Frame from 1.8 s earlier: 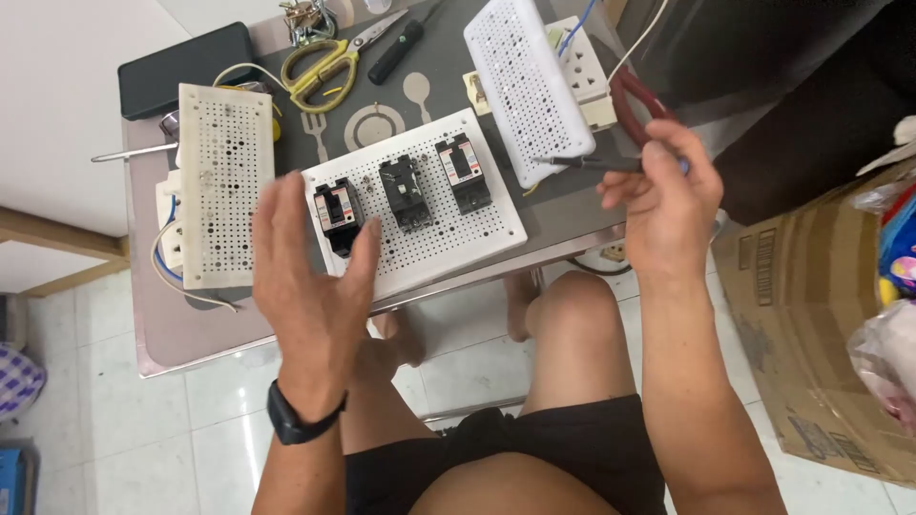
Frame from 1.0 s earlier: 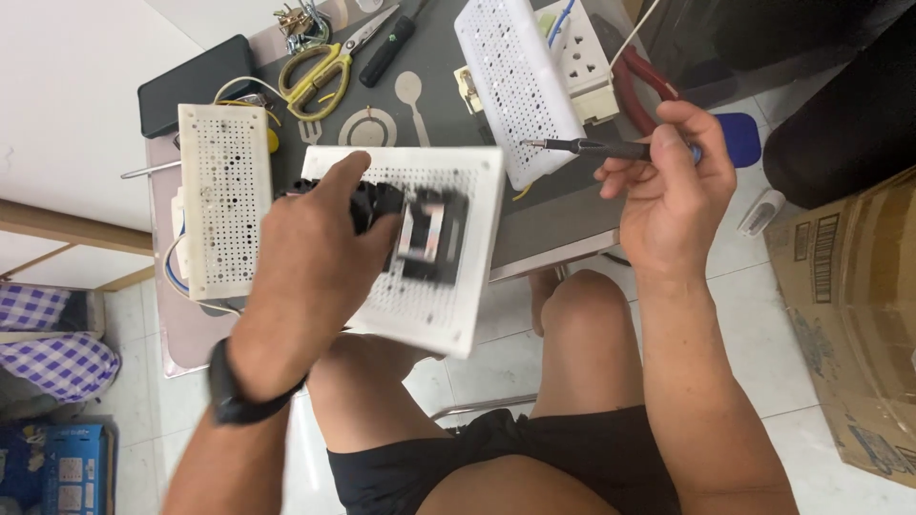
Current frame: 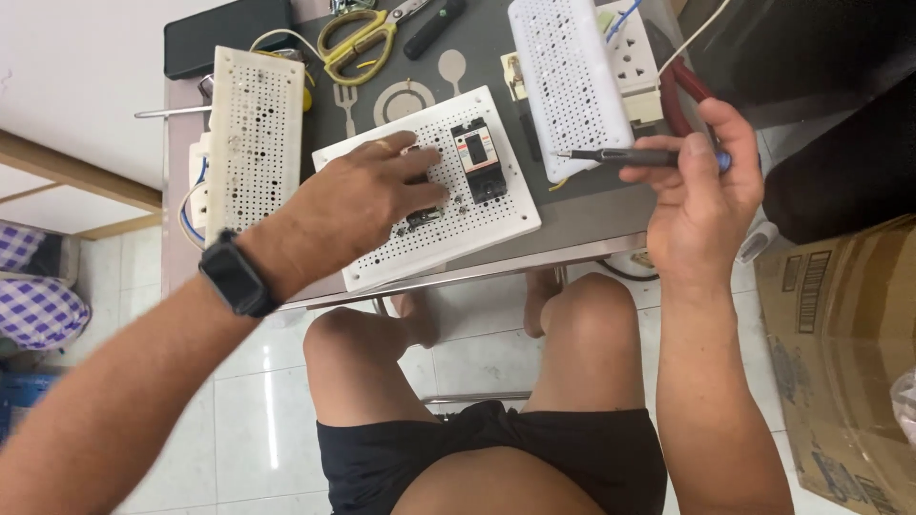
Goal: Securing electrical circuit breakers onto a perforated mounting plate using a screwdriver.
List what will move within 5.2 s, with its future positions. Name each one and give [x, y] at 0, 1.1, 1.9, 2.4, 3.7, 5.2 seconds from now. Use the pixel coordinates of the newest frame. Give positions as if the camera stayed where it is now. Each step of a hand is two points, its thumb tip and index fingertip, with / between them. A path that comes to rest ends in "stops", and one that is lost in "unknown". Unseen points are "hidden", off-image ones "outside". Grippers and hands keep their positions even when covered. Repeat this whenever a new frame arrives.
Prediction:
white perforated mounting plate with circuit breakers: [424, 189] [376, 195] [376, 194] [378, 195] [386, 200] [389, 201]
black screwdriver with blue cap: [640, 157] [456, 172] [448, 171] [442, 160] [409, 180] [426, 180]
left hand: [397, 187]/[439, 201] [348, 232]/[318, 198] [353, 232]/[323, 201] [356, 233]/[322, 201] stops
right hand: [697, 136]/[698, 106] [461, 139]/[457, 115] [454, 137]/[444, 115] [418, 137]/[426, 136] [395, 137]/[373, 134] [437, 162]/[377, 136]

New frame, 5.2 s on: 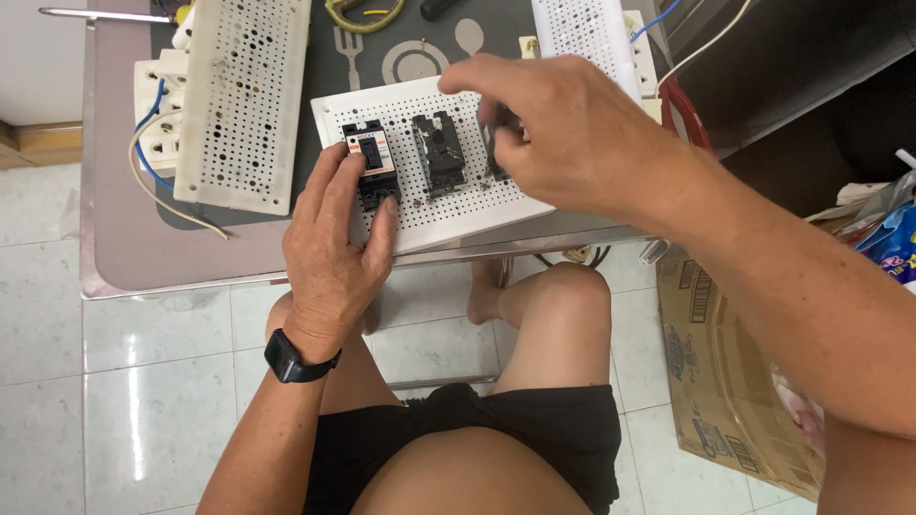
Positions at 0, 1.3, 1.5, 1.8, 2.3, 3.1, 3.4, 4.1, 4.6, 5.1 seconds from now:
black screwdriver with blue cap: [497, 146] [576, 95] [576, 97] [572, 101] [580, 122] [575, 128] [570, 126] [584, 123] [568, 134] [542, 123]
right hand: [513, 128]/[450, 88] [581, 43]/[585, 54] [585, 51]/[579, 25] [577, 56]/[576, 15] [597, 88]/[594, 42] [591, 91]/[584, 46] [578, 90]/[575, 47] [601, 87]/[600, 47] [578, 100]/[565, 59] [521, 91]/[543, 80]

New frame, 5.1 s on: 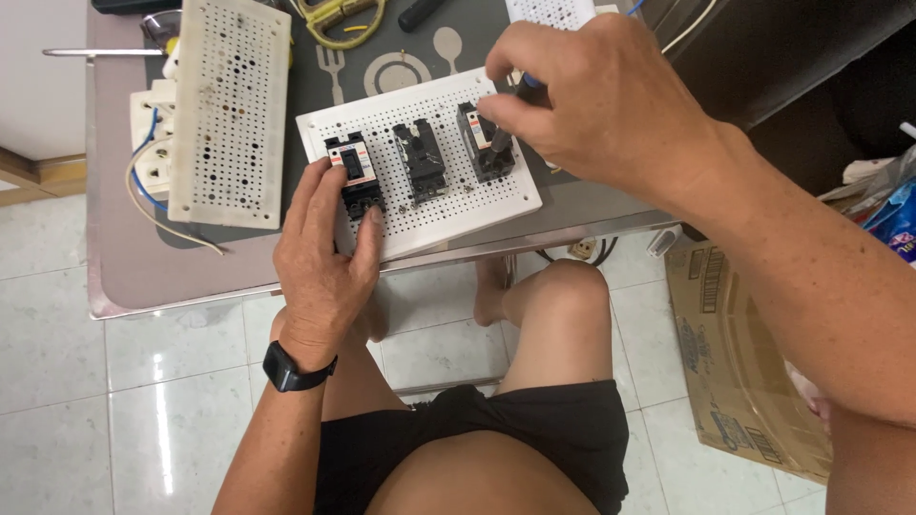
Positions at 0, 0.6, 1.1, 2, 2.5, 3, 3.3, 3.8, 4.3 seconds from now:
black screwdriver with blue cap: [510, 123] [503, 124] [504, 120] [499, 131] [491, 130] [502, 133] [499, 129] [501, 133] [504, 124]
right hand: [486, 94]/[506, 81] [475, 88]/[492, 75] [500, 102]/[458, 51] [468, 92]/[478, 73] [492, 94]/[444, 74] [506, 112]/[529, 111] [508, 117]/[514, 98] [486, 136]/[524, 133] [499, 134]/[555, 113]

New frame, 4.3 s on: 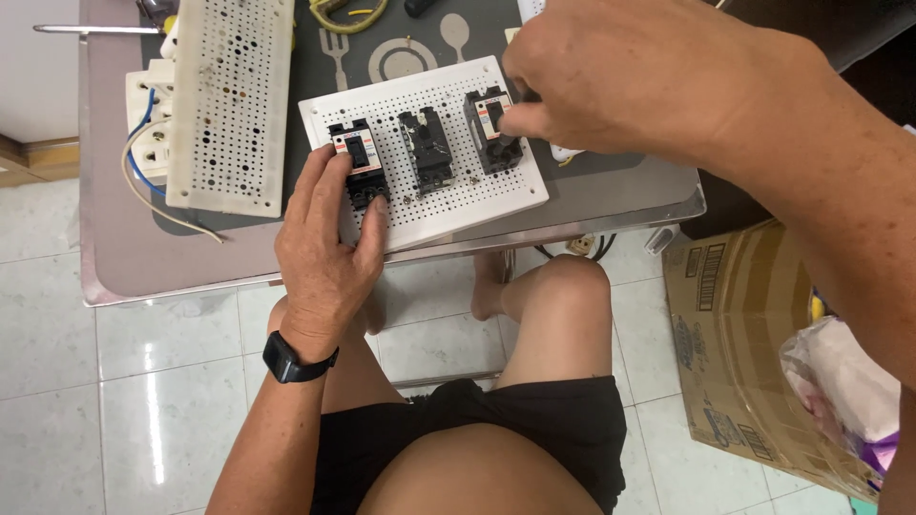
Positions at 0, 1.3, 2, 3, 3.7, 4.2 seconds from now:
black screwdriver with blue cap: [517, 114] [520, 105] [530, 104] [523, 97] [522, 106] [530, 94]
left hand: [375, 199]/[346, 156] [446, 423]/[389, 349] [414, 184]/[365, 116] [403, 189]/[363, 120] stops
right hand: [512, 124]/[569, 103] [512, 115]/[470, 86] [522, 100]/[475, 63] [497, 97]/[482, 69] [505, 88]/[492, 65] [529, 80]/[479, 63]

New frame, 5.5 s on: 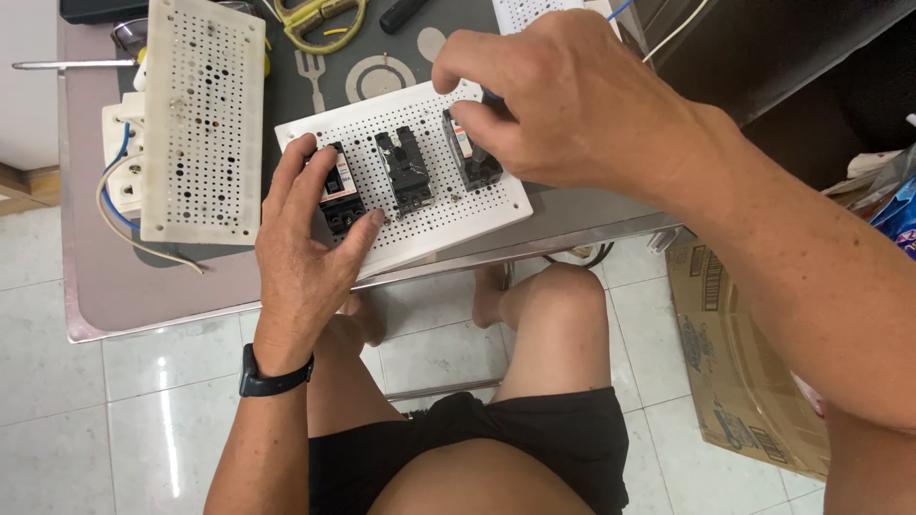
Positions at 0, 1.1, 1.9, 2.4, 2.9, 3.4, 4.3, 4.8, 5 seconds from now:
right hand: [464, 100]/[454, 88] [482, 105]/[436, 79] [492, 149]/[515, 139] [475, 151]/[548, 123] [459, 110]/[454, 96] [499, 113]/[445, 81] [495, 113]/[445, 75] [466, 107]/[484, 83] [448, 114]/[476, 77]

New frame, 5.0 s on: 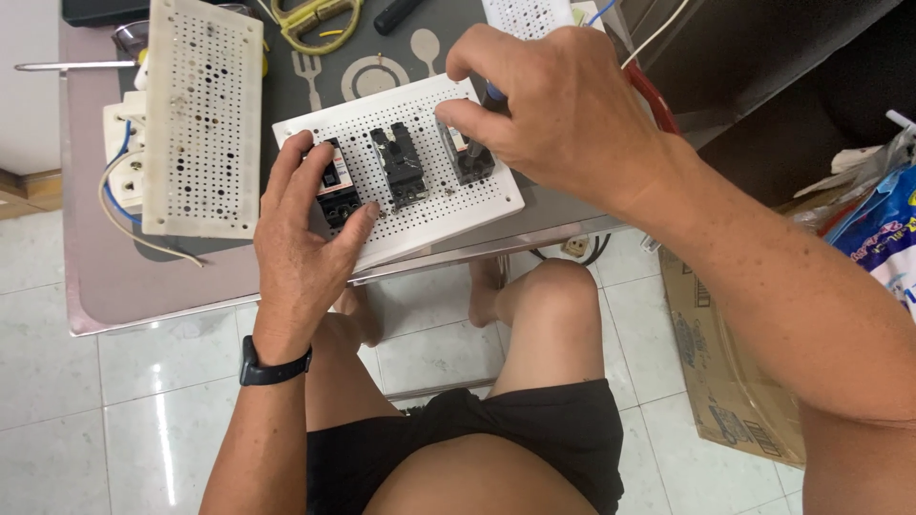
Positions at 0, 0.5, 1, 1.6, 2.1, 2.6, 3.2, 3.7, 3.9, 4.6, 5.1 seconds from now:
black screwdriver with blue cap: [485, 120] [483, 142] [470, 153] [454, 148] [456, 134] [460, 139] [456, 142] [454, 143] [455, 140] [442, 138] [445, 144]
left hand: [369, 206]/[328, 146] [370, 208]/[329, 147] [370, 207]/[328, 147] [372, 204]/[327, 146] [373, 204]/[330, 146] [371, 203]/[328, 146] [381, 213]/[307, 136] [374, 208]/[320, 143] stops
right hand: [439, 107]/[465, 70] [466, 107]/[454, 88] [449, 123]/[442, 108] [433, 105]/[431, 111] [464, 124]/[406, 92] [453, 120]/[413, 90] [457, 133]/[401, 93] [450, 119]/[411, 89] [424, 146]/[411, 83] [446, 132]/[414, 104] [418, 140]/[452, 135]

